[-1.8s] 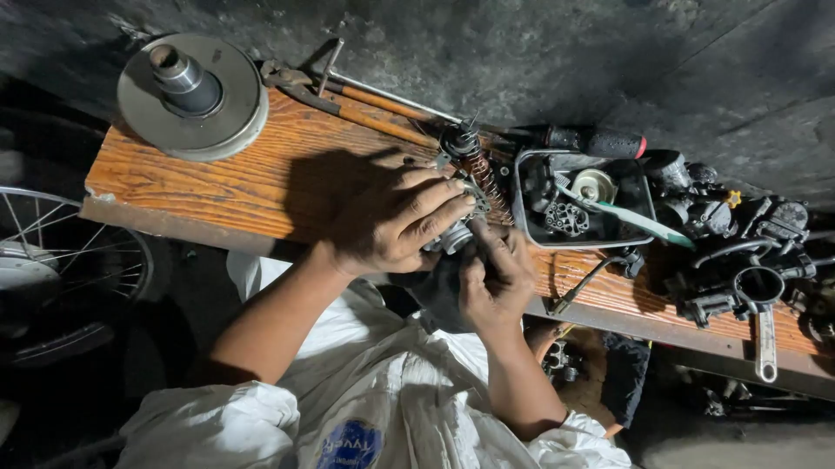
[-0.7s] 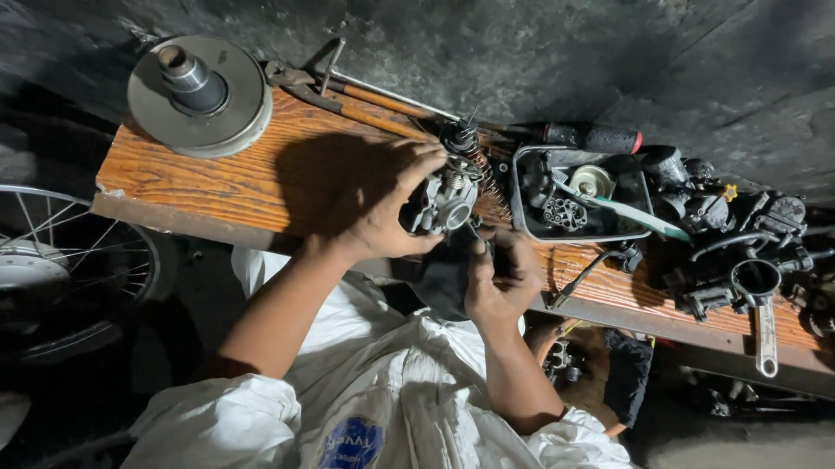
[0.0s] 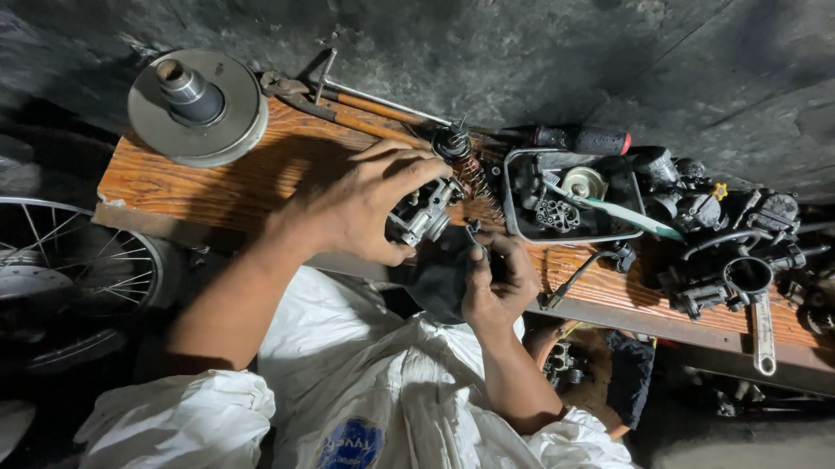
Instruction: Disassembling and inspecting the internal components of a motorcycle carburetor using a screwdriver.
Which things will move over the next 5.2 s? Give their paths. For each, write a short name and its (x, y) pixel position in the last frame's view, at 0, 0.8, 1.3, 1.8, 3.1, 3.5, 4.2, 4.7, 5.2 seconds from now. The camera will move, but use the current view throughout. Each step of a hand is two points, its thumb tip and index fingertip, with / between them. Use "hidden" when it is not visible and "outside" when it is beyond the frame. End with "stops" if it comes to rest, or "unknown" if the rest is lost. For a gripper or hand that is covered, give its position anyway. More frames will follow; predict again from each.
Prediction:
dark grey rag: (441, 276) (437, 276) (435, 273) (437, 273) (424, 304) (413, 289) (418, 278) (419, 281) (421, 272)
long coil spring: (478, 184) (478, 184) (478, 184) (478, 184) (478, 184) (478, 184) (474, 168) (471, 151) (481, 145)
left hand: (414, 252)/(455, 167) (415, 269)/(438, 152) (416, 252)/(417, 166) (395, 234)/(411, 176) (398, 279)/(416, 271) (399, 276)/(412, 264) (407, 272)/(419, 265) stops
right hand: (476, 248)/(475, 239) (473, 252)/(471, 244) (467, 252)/(467, 243) (471, 257)/(468, 248) (451, 282)/(445, 272) (499, 212)/(500, 194) (491, 217)/(507, 199) (514, 184)/(524, 161) (516, 175)/(529, 153)

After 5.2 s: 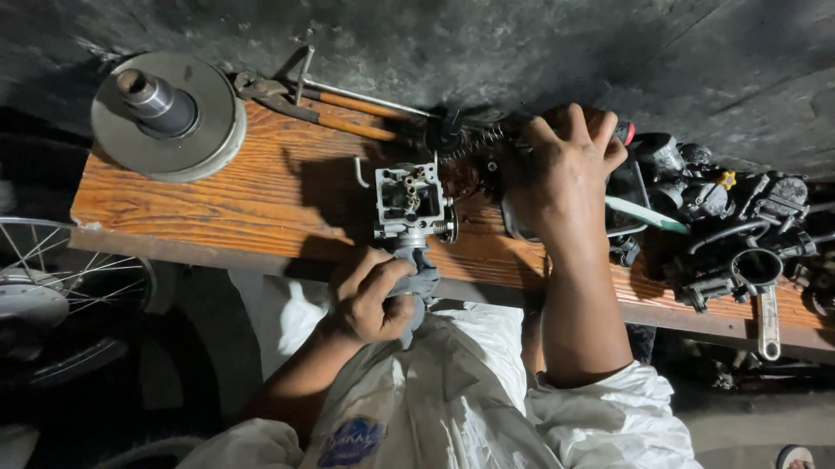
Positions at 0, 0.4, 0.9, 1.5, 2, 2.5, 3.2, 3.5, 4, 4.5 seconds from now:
dark grey rag: (415, 284) (416, 282) (417, 287) (419, 292) (443, 288) (444, 308) (452, 319) (455, 298) (457, 296) (455, 287)
reddish-brown carburetor float: hidden hidden hidden (523, 185) (487, 251) (475, 266) (477, 273) (487, 269) stops
long coil spring: (472, 143) (473, 143) (476, 149) (482, 158) stops
left hand: (400, 283)/(415, 272) (404, 280)/(416, 271) (405, 281)/(416, 271) (406, 287)/(415, 276) (436, 282)/(438, 268) (452, 275)/(450, 267) (447, 272)/(449, 267) (429, 276)/(440, 256) (455, 286)/(451, 256) (460, 298)/(438, 270)
right hand: (511, 171)/(524, 148) (481, 195)/(477, 180) (470, 188)/(476, 177) (553, 207)/(542, 198) (501, 257)/(498, 236) (480, 273)/(478, 254) (479, 274)/(484, 254) (500, 266)/(508, 250) (479, 273)/(503, 258) (480, 282)/(509, 268)

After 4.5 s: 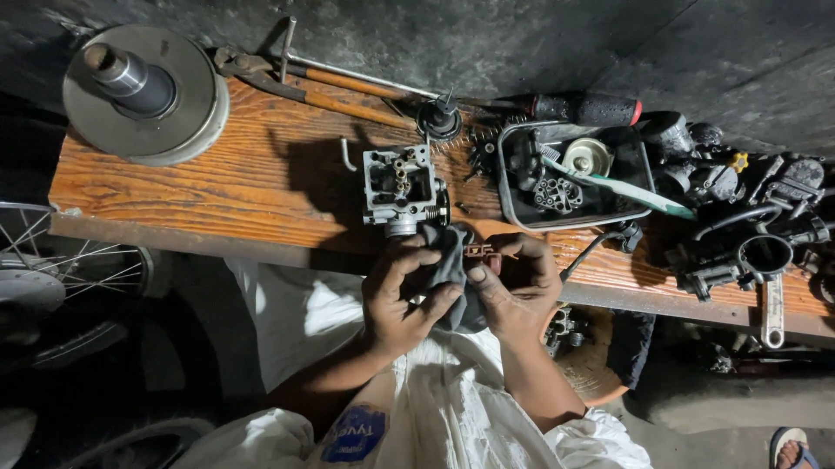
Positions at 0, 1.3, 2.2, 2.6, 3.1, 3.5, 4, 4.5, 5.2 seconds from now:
dark grey rag: (450, 274) (456, 291) (463, 314) (460, 303) (457, 312) (459, 307) (450, 296) (456, 300) (455, 302)
reddish-brown carburetor float: (484, 257) (485, 264) (480, 267) (488, 263) (481, 265) (503, 261) (497, 263) (484, 265) (474, 260)
left hand: (456, 285)/(433, 255) (421, 255)/(437, 244) (459, 275)/(462, 289) (423, 272)/(430, 264) (470, 281)/(466, 243) (447, 251)/(452, 238) (489, 298)/(468, 242) (481, 286)/(477, 239) (470, 280)/(467, 232)
right hand: (478, 268)/(508, 253) (480, 273)/(499, 254) (484, 279)/(492, 249) (500, 245)/(498, 244) (476, 271)/(488, 250) (526, 263)/(524, 250) (521, 265)/(525, 251) (498, 272)/(509, 248) (503, 274)/(506, 235)

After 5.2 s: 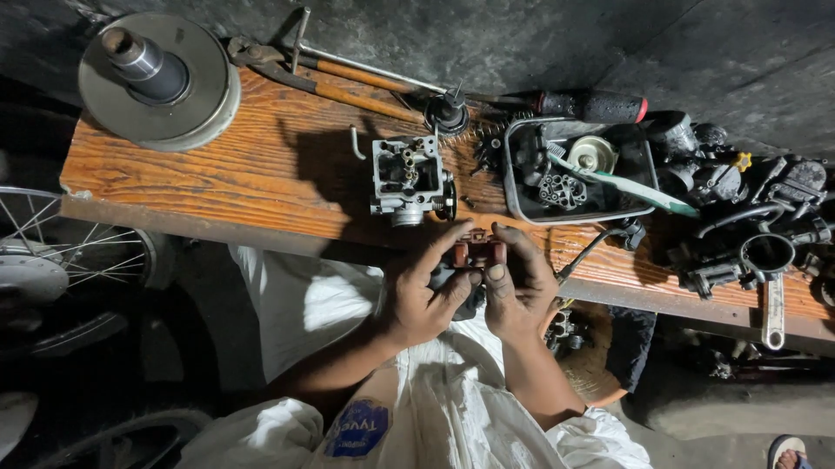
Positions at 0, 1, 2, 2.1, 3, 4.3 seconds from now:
dark grey rag: (459, 292) (502, 248) (488, 226) (486, 220) (489, 229) (490, 231)
reddish-brown carburetor float: (479, 251) (442, 249) (458, 253) (458, 253) (476, 263) (478, 256)
left hand: (474, 270)/(472, 222) (447, 275)/(423, 227) (464, 271)/(458, 235) (464, 266)/(460, 232) (473, 279)/(469, 236) (474, 273)/(465, 225)
right hand: (506, 266)/(510, 229) (538, 246)/(539, 243) (486, 263)/(504, 235) (487, 260)/(494, 226) (510, 267)/(495, 248) (525, 240)/(520, 230)

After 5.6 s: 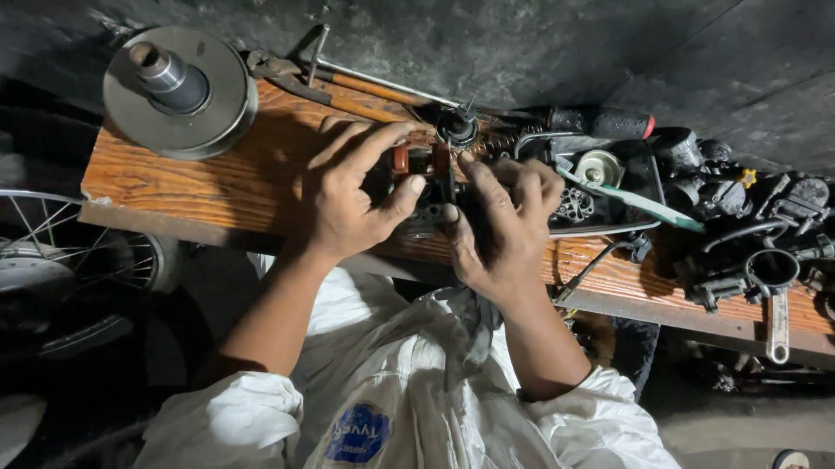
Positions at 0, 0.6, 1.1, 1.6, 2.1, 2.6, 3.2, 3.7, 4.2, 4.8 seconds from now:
silver carburetor body: (424, 202) (421, 190) stops
dark grey rag: (475, 306) (473, 308) (473, 305) (473, 307) (472, 305) (491, 255) (485, 234) (482, 243) (479, 250) (512, 270)
reddish-brown carburetor float: (420, 160) (423, 180) stops
left hand: (423, 180)/(412, 127) (425, 197)/(422, 146) (426, 207)/(423, 151) (427, 207)/(424, 153) (425, 211)/(431, 160) (429, 215)/(427, 157) stops
right hand: (457, 208)/(462, 160) (456, 207)/(461, 176) (452, 206)/(461, 184) (455, 205)/(457, 184) (466, 210)/(462, 194) (557, 258)/(552, 255) (467, 284)/(469, 253) (474, 265)/(489, 210) (465, 267)/(479, 221) (513, 302)/(525, 286)

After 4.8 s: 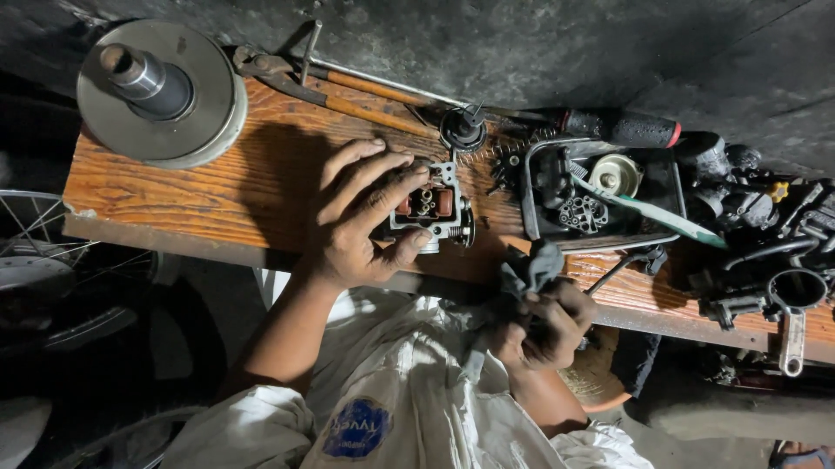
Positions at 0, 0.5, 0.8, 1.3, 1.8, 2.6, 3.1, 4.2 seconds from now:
dark grey rag: (519, 284) (486, 271) (482, 268) (485, 258) (475, 279) (460, 266) (473, 262) (482, 277)
left hand: (430, 240)/(427, 172) (433, 238)/(427, 172) (434, 239)/(428, 172) (432, 239)/(428, 172) (404, 232)/(430, 177) (388, 215)/(417, 169) (409, 237)/(420, 168) (430, 249)/(423, 164)
right hand: (520, 319)/(532, 301) (474, 278)/(484, 241) (467, 264)/(487, 218) (470, 287)/(473, 262) (475, 305)/(487, 265) (441, 287)/(460, 245) (501, 301)/(514, 267) (625, 127)/(699, 128)

